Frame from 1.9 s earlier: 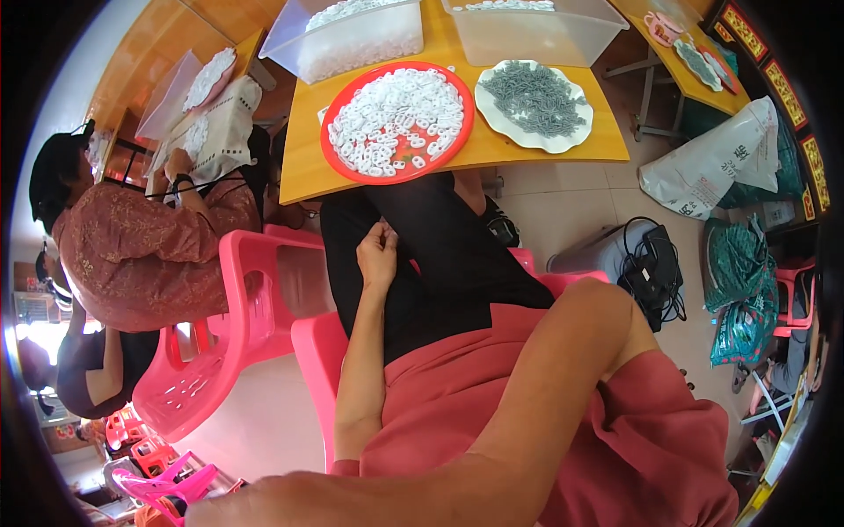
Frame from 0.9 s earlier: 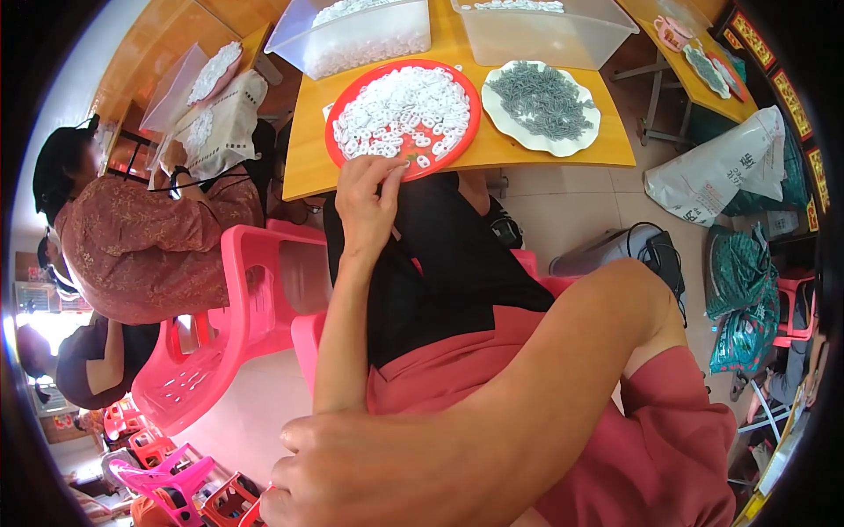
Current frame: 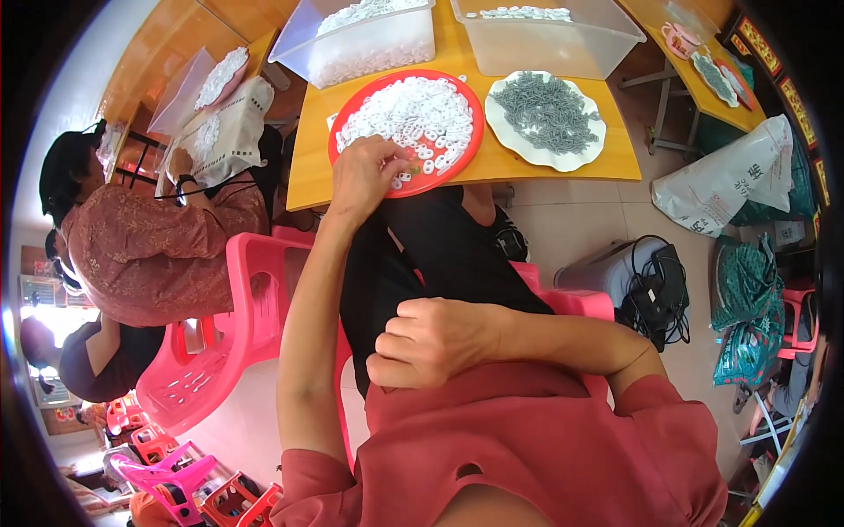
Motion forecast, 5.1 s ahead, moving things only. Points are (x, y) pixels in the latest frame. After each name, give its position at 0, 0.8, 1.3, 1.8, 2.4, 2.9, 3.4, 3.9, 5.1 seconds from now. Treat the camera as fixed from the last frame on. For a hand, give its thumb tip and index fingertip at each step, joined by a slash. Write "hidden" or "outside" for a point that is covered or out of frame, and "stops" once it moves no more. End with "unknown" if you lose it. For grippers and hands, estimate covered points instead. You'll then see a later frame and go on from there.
small white plastic cord-lock insert: hidden hidden hidden hidden (400, 183) (392, 209) (391, 210) (395, 210) (397, 213)
left hand: (404, 176)/(404, 168) (389, 234)/(395, 240) (387, 201)/(394, 203) (422, 159)/(420, 153) (392, 192)/(398, 185) (392, 225)/(390, 210) stops
right hand: (391, 372)/(406, 371) (410, 245)/(407, 233) (406, 245)/(407, 238) (405, 254)/(408, 246) (419, 215)/(421, 209) (412, 218)/(407, 214) (411, 219)/(402, 215) stops

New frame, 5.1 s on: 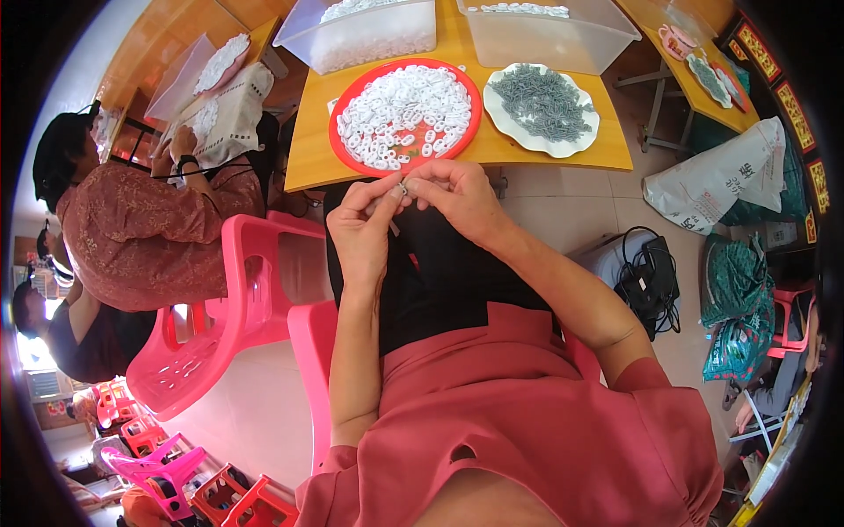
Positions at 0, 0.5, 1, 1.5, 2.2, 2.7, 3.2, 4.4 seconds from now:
small white plastic cord-lock insert: (401, 188) (408, 194) (399, 188) (401, 185) (408, 184) (382, 183) (382, 183) (339, 182)
small grey metal spring: (405, 188) (404, 188) (403, 188) (404, 184) (391, 182) (383, 180) (383, 180) (340, 177)
left hand: (400, 202)/(399, 187) (407, 202)/(408, 188) (398, 199)/(396, 187) (401, 196)/(399, 190) (409, 197)/(408, 191) (382, 193)/(379, 188) (381, 194)/(378, 188) (339, 200)/(334, 190)
right hand: (416, 194)/(405, 196) (419, 196)/(414, 200) (417, 190)/(407, 193) (420, 189)/(415, 189) (421, 191)/(415, 193) (449, 147)/(447, 144) (432, 149)/(430, 143) (360, 170)/(353, 157)

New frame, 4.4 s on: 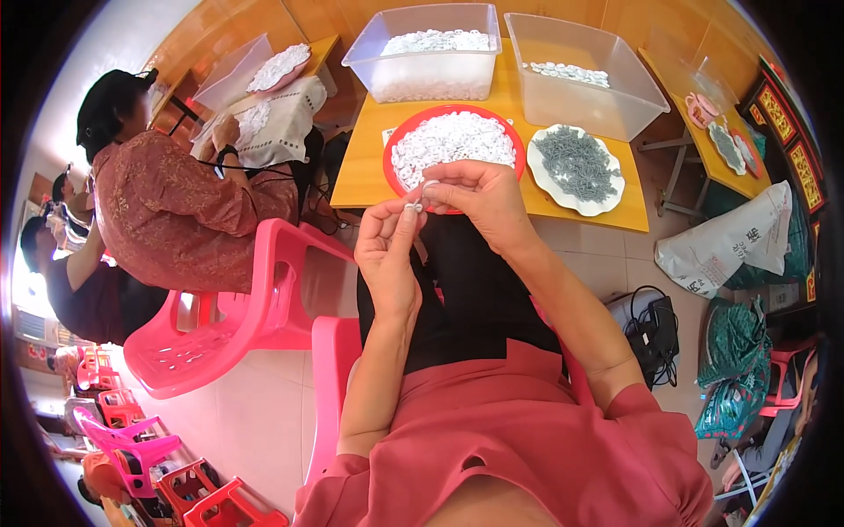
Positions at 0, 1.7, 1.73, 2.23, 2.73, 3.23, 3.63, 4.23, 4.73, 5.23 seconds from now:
small white plastic cord-lock insert: (414, 207) (423, 209) (423, 209) (422, 208) (426, 210) (427, 223) (419, 218) (422, 224) (407, 239) (419, 238)
white two-hole plastic cord-lock shell: (430, 186) (427, 191) (425, 194) (423, 199) (428, 201) (429, 214) (422, 211) (424, 216) (409, 228) (420, 228)
left hand: (412, 222)/(407, 213) (418, 221)/(415, 214) (418, 221)/(415, 214) (422, 222)/(416, 217) (425, 226)/(417, 219) (432, 235)/(437, 207) (415, 226)/(424, 203) (421, 233)/(429, 209) (386, 250)/(401, 213) (401, 246)/(426, 218)
right hand: (434, 200)/(427, 188) (438, 204)/(429, 193) (437, 205)/(429, 193) (439, 208)/(436, 191) (446, 209)/(458, 195) (447, 219)/(467, 206) (437, 211)/(440, 212) (437, 224)/(438, 240) (423, 257)/(440, 248) (437, 251)/(448, 245)

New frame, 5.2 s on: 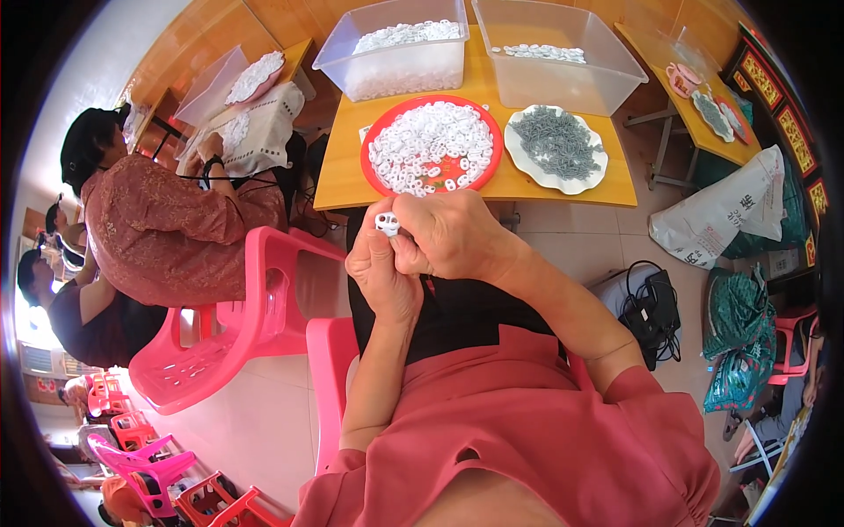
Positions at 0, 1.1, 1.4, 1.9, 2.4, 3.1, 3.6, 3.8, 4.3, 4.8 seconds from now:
small white plastic cord-lock insert: (388, 231) (390, 233) (384, 223) (385, 215) (386, 199) (388, 201) (390, 203) (389, 206) stops
white two-hole plastic cord-lock shell: (388, 221) (390, 225) (386, 216) (385, 211) (386, 194) (407, 184) (403, 187) (401, 190) (399, 194) (396, 202)
left hand: (369, 240)/(395, 211) (376, 239)/(390, 211) (382, 238)/(388, 206) (399, 232)/(383, 201) (389, 218)/(388, 211) (379, 213)/(384, 210) (385, 215)/(386, 211) (384, 218)/(385, 213) stops
right hand: (408, 242)/(418, 235) (406, 232)/(404, 258) (398, 220)/(388, 246) (398, 214)/(391, 238) (399, 202)/(388, 196) (416, 184)/(408, 192) (414, 189)/(408, 201) (410, 193)/(407, 203) (416, 192)/(408, 207) (406, 205)/(404, 215)

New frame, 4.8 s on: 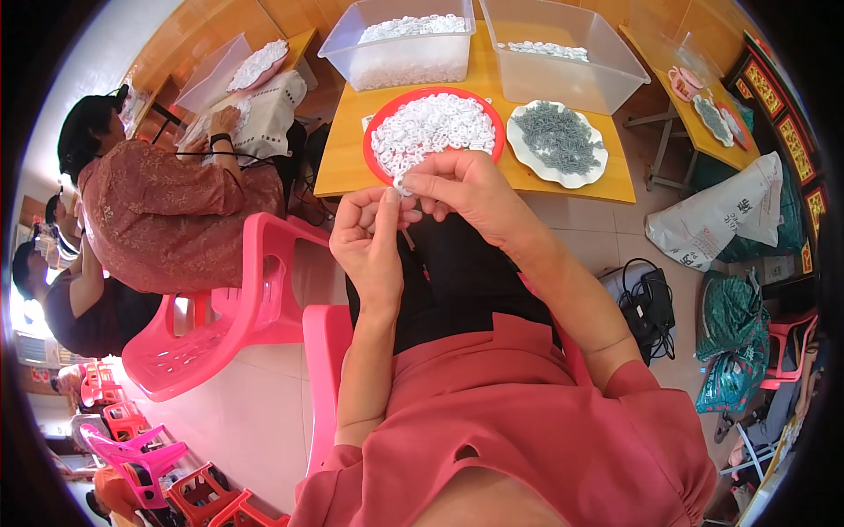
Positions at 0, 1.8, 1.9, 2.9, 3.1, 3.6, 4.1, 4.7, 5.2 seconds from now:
small white plastic cord-lock insert: (397, 192) (412, 205) (412, 204) (393, 210) (396, 212) (403, 212) (397, 211) (392, 205) (398, 205)
white two-hole plastic cord-lock shell: (402, 184) (414, 197) (414, 198) (395, 202) (396, 203) (404, 204) (397, 205) (393, 199) (400, 198)
left hand: (390, 204)/(390, 201) (407, 212)/(420, 187) (408, 212)/(421, 186) (381, 220)/(396, 191) (381, 224)/(396, 193) (384, 219)/(412, 198) (382, 221)/(401, 196) (381, 217)/(390, 189) (396, 219)/(401, 191)
right hand: (412, 188)/(409, 198) (424, 204)/(426, 215) (423, 204)/(426, 215) (405, 227)/(419, 215) (406, 229)/(420, 215) (410, 231)/(420, 216) (405, 236)/(419, 221) (408, 217)/(410, 222) (416, 206)/(425, 237)

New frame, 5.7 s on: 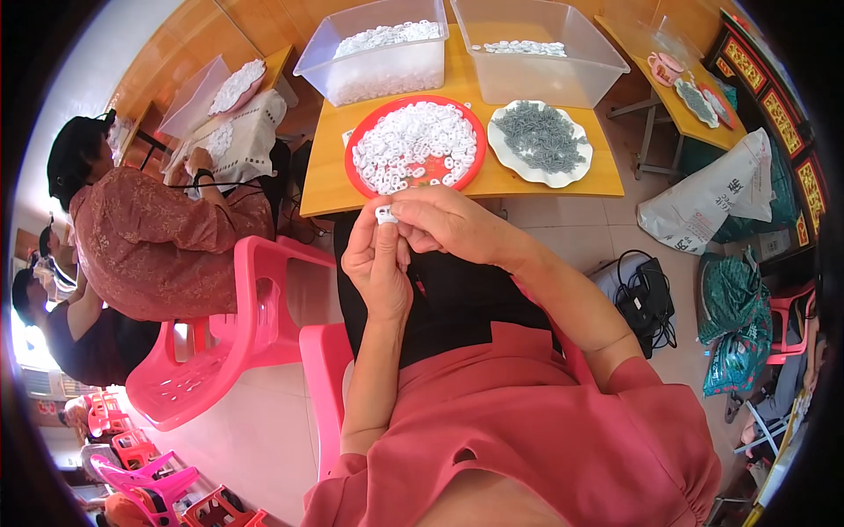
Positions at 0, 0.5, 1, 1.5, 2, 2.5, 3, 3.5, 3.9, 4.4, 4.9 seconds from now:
left hand: (391, 233)/(386, 207) (360, 224)/(380, 204) (383, 220)/(392, 208) (435, 182)/(440, 172) (418, 153)/(428, 140) (406, 163)/(414, 154) (414, 199)/(414, 184) (426, 217)/(434, 202) (428, 225)/(431, 210) (418, 232)/(414, 203) (412, 237)/(407, 208)
right hand: (401, 221)/(408, 247) (445, 175)/(443, 197) (415, 224)/(419, 242) (413, 269)/(427, 261) (417, 259)/(433, 254) (421, 247)/(435, 244) (419, 253)/(432, 249) (548, 128)/(553, 126) (524, 148)/(528, 120) (531, 144)/(526, 131) (542, 129)/(540, 124)

